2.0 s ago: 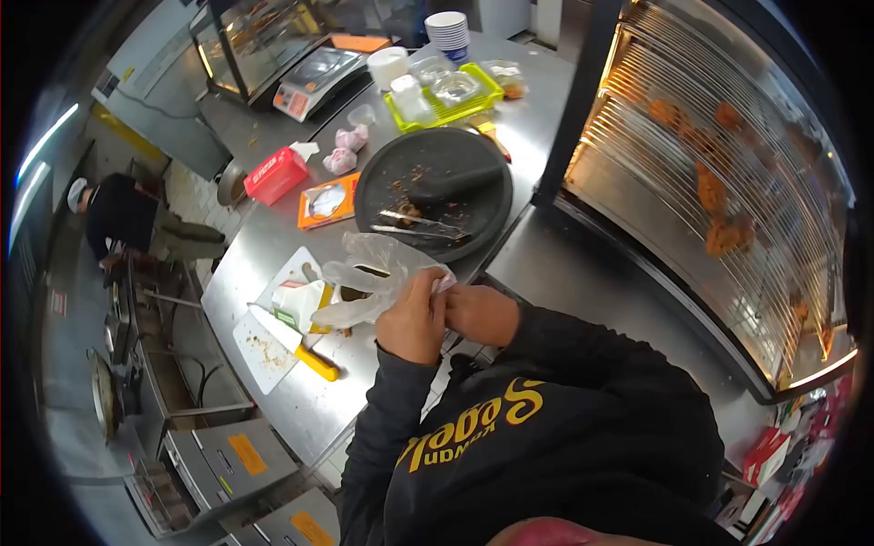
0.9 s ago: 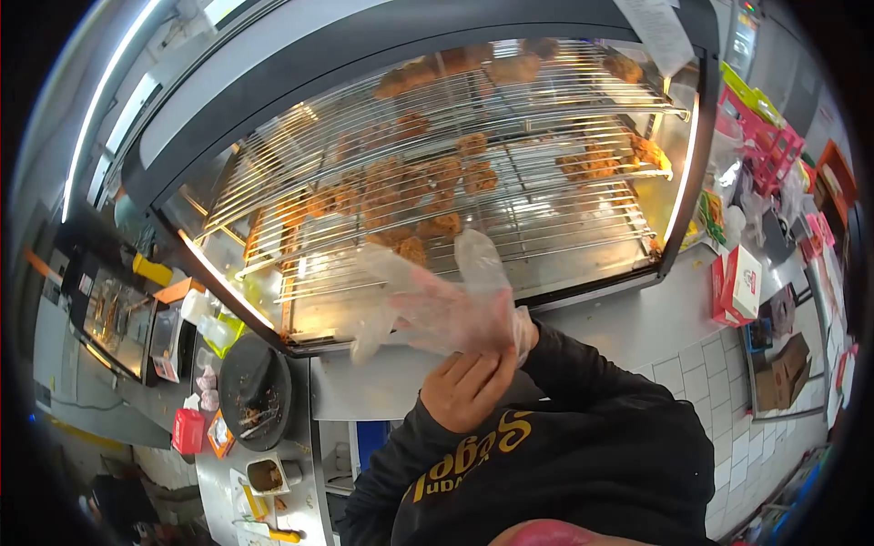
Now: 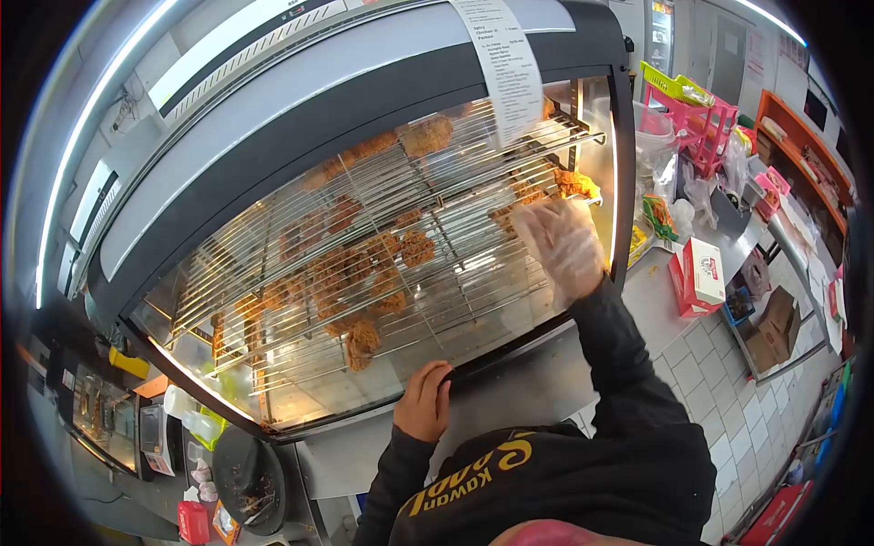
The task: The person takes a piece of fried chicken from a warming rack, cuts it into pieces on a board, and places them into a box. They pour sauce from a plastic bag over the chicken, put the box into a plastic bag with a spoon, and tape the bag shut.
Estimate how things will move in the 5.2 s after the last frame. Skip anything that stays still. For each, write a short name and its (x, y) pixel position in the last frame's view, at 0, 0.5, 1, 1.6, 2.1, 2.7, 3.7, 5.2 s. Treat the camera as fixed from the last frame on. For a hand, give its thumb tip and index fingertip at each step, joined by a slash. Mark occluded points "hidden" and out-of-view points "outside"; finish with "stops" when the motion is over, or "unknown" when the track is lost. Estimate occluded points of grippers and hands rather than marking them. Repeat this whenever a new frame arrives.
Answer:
fried chicken fillet: (426, 136) (422, 139) (460, 124) (519, 262) (319, 509) outside outside outside
white, green and orange takeaway box: outside outside outside outside outside outside outside (235, 542)
left hand: (449, 385)/(449, 370) (385, 450)/(378, 437) (393, 470)/(389, 459) (397, 467)/(393, 455) outside outside outside outside
right hand: (544, 218)/(550, 211) (413, 139)/(397, 103) (476, 159)/(451, 139) (579, 300)/(538, 245) (277, 504)/(292, 514) outside outside outside

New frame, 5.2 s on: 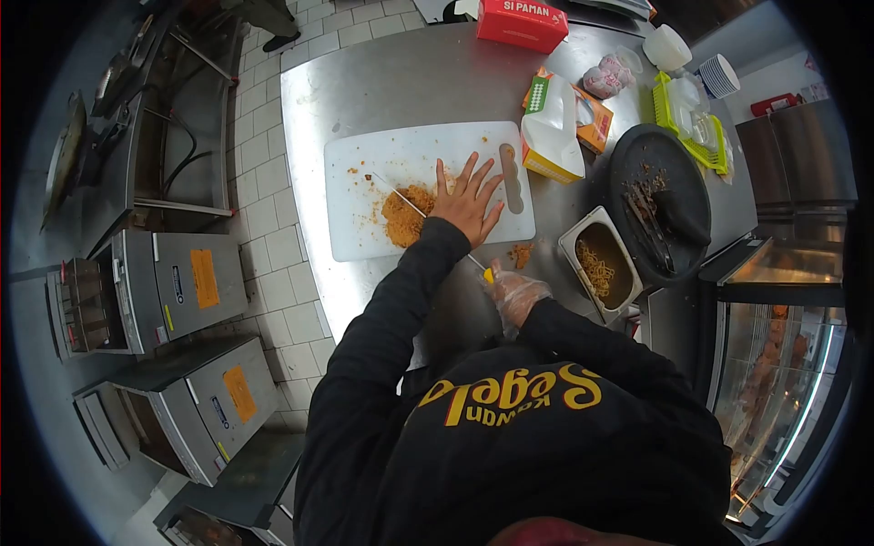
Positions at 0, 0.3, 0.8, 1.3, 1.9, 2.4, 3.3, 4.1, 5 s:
fried chicken fillet: (407, 214) (407, 214) (407, 214) (407, 214) (406, 207) (434, 193) (426, 192) stops
yellow-handled knife: (457, 247) (469, 259) (463, 264) (454, 274) (480, 229) (536, 260) (462, 217) (476, 197) (480, 222)
left hand: (499, 206)/(499, 176) (497, 199)/(495, 167) (489, 210)/(487, 179) (479, 223)/(476, 193) (408, 255)/(389, 238) (397, 182)/(391, 160) (516, 172)/(524, 140) (536, 183)/(548, 156) (518, 176)/(524, 142)
right hand: (493, 287)/(499, 269) (499, 295)/(504, 282) (493, 301)/(503, 288) (487, 306)/(499, 290) (512, 276)/(522, 261) (574, 323)/(585, 313) (500, 270)/(513, 260) (513, 267)/(528, 260) (506, 271)/(511, 260)

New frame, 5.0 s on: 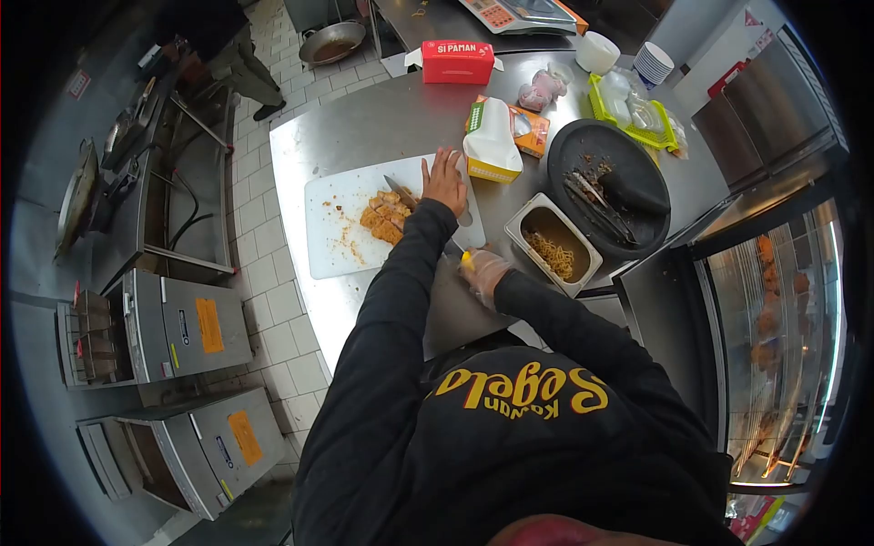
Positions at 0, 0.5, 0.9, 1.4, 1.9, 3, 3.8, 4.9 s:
fried chicken fillet: (388, 216) (388, 216) (381, 214) (382, 190) (484, 127) (465, 162) (313, 449) (166, 340)
yellow-handled knife: (433, 227) (448, 201) (460, 217) stops
white, green and orange takeaway box: (492, 139) (492, 139) (492, 139) (492, 139) (492, 139) (459, 126) (281, 440) (146, 322)
left hand: (460, 183)/(458, 154) (354, 307)/(334, 292) (327, 391)/(305, 380) (317, 392)/(295, 379) (380, 290)/(379, 273) (443, 165)/(431, 150) (327, 472)/(307, 452) (145, 353)/(150, 343)
right hand: (463, 266)/(468, 259) (474, 251)/(486, 232) (370, 241)/(368, 201) (379, 198)/(379, 187) (474, 133)/(475, 139) (512, 122)/(506, 125) (340, 475)/(327, 474) (159, 311)/(163, 301)

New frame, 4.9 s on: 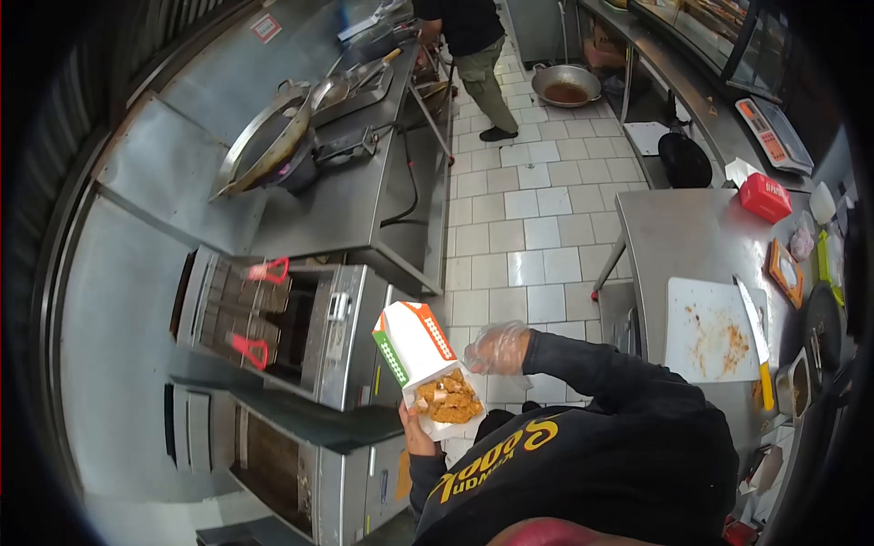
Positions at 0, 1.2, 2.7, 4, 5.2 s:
fried chicken fillet: (448, 399) (548, 63) (627, 23) stops
white, green and orange takeaway box: (429, 371) (550, 63) (627, 35) stops
left hand: (410, 409)/(412, 393) (532, 55)/(535, 59) outside/(586, 0) outside outside
right hand: (476, 371)/(479, 356) (561, 47)/(565, 54) (627, 20)/(626, 23) outside/(609, 1) outside

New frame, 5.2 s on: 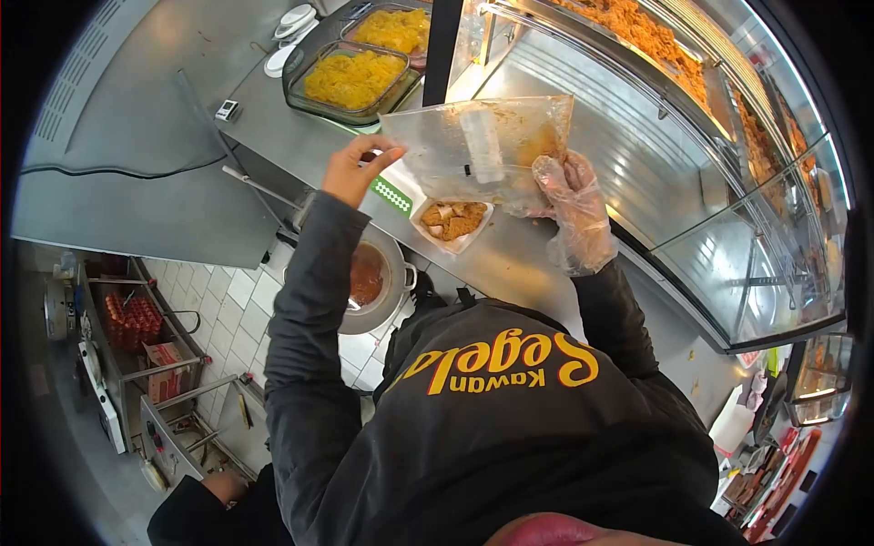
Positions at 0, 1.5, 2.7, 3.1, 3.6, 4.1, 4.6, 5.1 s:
clear plastic sauce bag: (478, 150) (462, 146) (449, 143) (440, 141) (430, 136) (426, 135) (425, 136) (424, 145)
left hand: (400, 156)/(395, 152) (416, 187)/(410, 182) (410, 188)/(404, 187) (406, 188)/(400, 188) (401, 187)/(395, 187) (401, 191)/(394, 190) (398, 194)/(394, 189) (397, 201)/(393, 188)
right hand: (548, 177)/(555, 152) (516, 168)/(519, 142) (504, 153)/(515, 134) (496, 147)/(509, 128) (481, 136)/(497, 119) (475, 137)/(492, 117) (478, 135)/(493, 114) (478, 147)/(492, 125)

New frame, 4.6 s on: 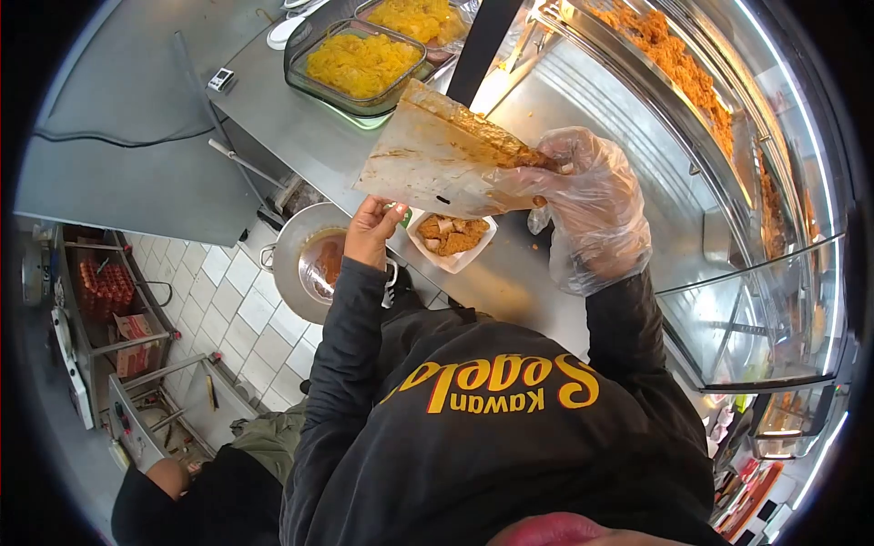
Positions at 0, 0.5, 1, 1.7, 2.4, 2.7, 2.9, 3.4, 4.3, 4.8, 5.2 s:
clear plastic sauce bag: (448, 154) (444, 167) (440, 160) (427, 158) (441, 143) (470, 156) (475, 156) (471, 160) (483, 172) (470, 169) (481, 195)
left hand: (402, 207)/(397, 200) (400, 216)/(397, 199) (400, 204)/(392, 185) (402, 205)/(395, 198) (405, 191)/(397, 193) (408, 201)/(402, 199) (413, 206)/(408, 203) (406, 203)/(397, 195) (418, 197)/(411, 185) (400, 212)/(388, 201) (425, 215)/(413, 188)
right hand: (521, 176)/(541, 153) (517, 188)/(537, 166) (528, 188)/(539, 158) (517, 182)/(535, 152) (526, 173)/(534, 135) (541, 191)/(538, 167) (541, 183)/(540, 174) (611, 210)/(564, 157) (497, 212)/(502, 181) (472, 211)/(478, 182) (537, 208)/(516, 182)

